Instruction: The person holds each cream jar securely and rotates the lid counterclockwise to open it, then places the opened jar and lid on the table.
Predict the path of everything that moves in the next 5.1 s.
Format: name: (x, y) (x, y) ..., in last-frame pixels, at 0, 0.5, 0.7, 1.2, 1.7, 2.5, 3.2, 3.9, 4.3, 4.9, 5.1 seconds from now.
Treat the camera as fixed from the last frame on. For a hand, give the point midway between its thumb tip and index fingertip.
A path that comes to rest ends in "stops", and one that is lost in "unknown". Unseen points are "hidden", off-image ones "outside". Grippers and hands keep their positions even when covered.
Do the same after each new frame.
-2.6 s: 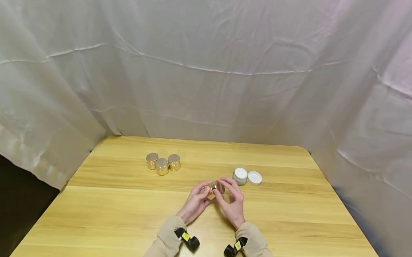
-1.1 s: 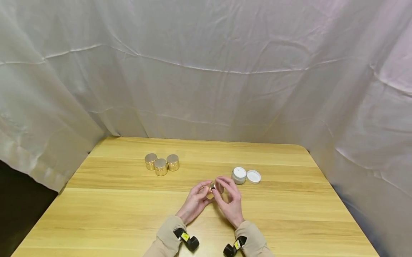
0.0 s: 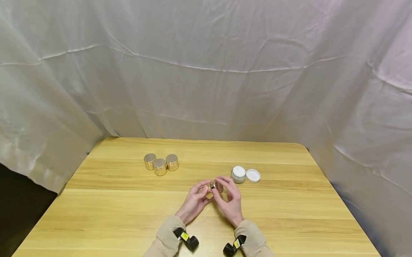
small gold cream jar with white inner cover: (210, 190) (210, 190) (210, 190) (210, 190) (210, 190) (212, 189) (210, 186) (206, 182) (205, 181) stops
gold lid with white lining: (216, 186) (216, 186) (216, 186) (216, 186) (217, 186) (223, 185) (221, 184) (219, 181) (217, 176) stops
right hand: (215, 185) (216, 184) (215, 185) (215, 185) (214, 184) (224, 180) (221, 185) (218, 179) (218, 174) (219, 176) (221, 179)

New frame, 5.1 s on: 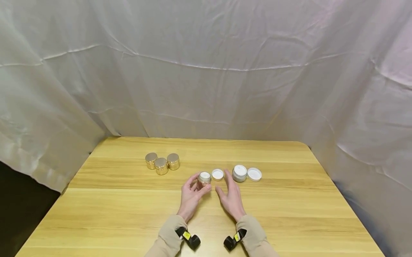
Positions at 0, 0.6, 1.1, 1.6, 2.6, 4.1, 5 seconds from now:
gold cream jar with gold lid: (174, 161) (174, 161) (174, 161) (174, 161) (174, 161) (177, 160) (181, 177)
left hand: (207, 179) (209, 176) (209, 172) (208, 171) (182, 169) (177, 156) (182, 173)

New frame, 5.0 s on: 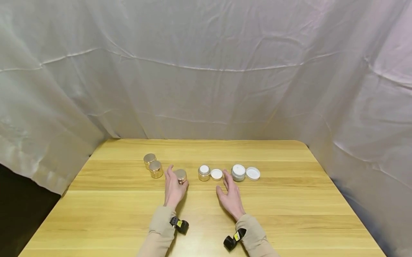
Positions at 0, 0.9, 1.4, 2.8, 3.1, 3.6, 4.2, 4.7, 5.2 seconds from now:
gold cream jar with gold lid: (180, 177) (187, 182) (187, 180) (204, 183) (206, 185) (209, 186) (210, 188) stops
left hand: (181, 173) (187, 177) (188, 177) (205, 185) stops
right hand: (221, 179) (223, 177) (224, 177) (228, 178) (225, 181) (216, 185) (211, 188) stops

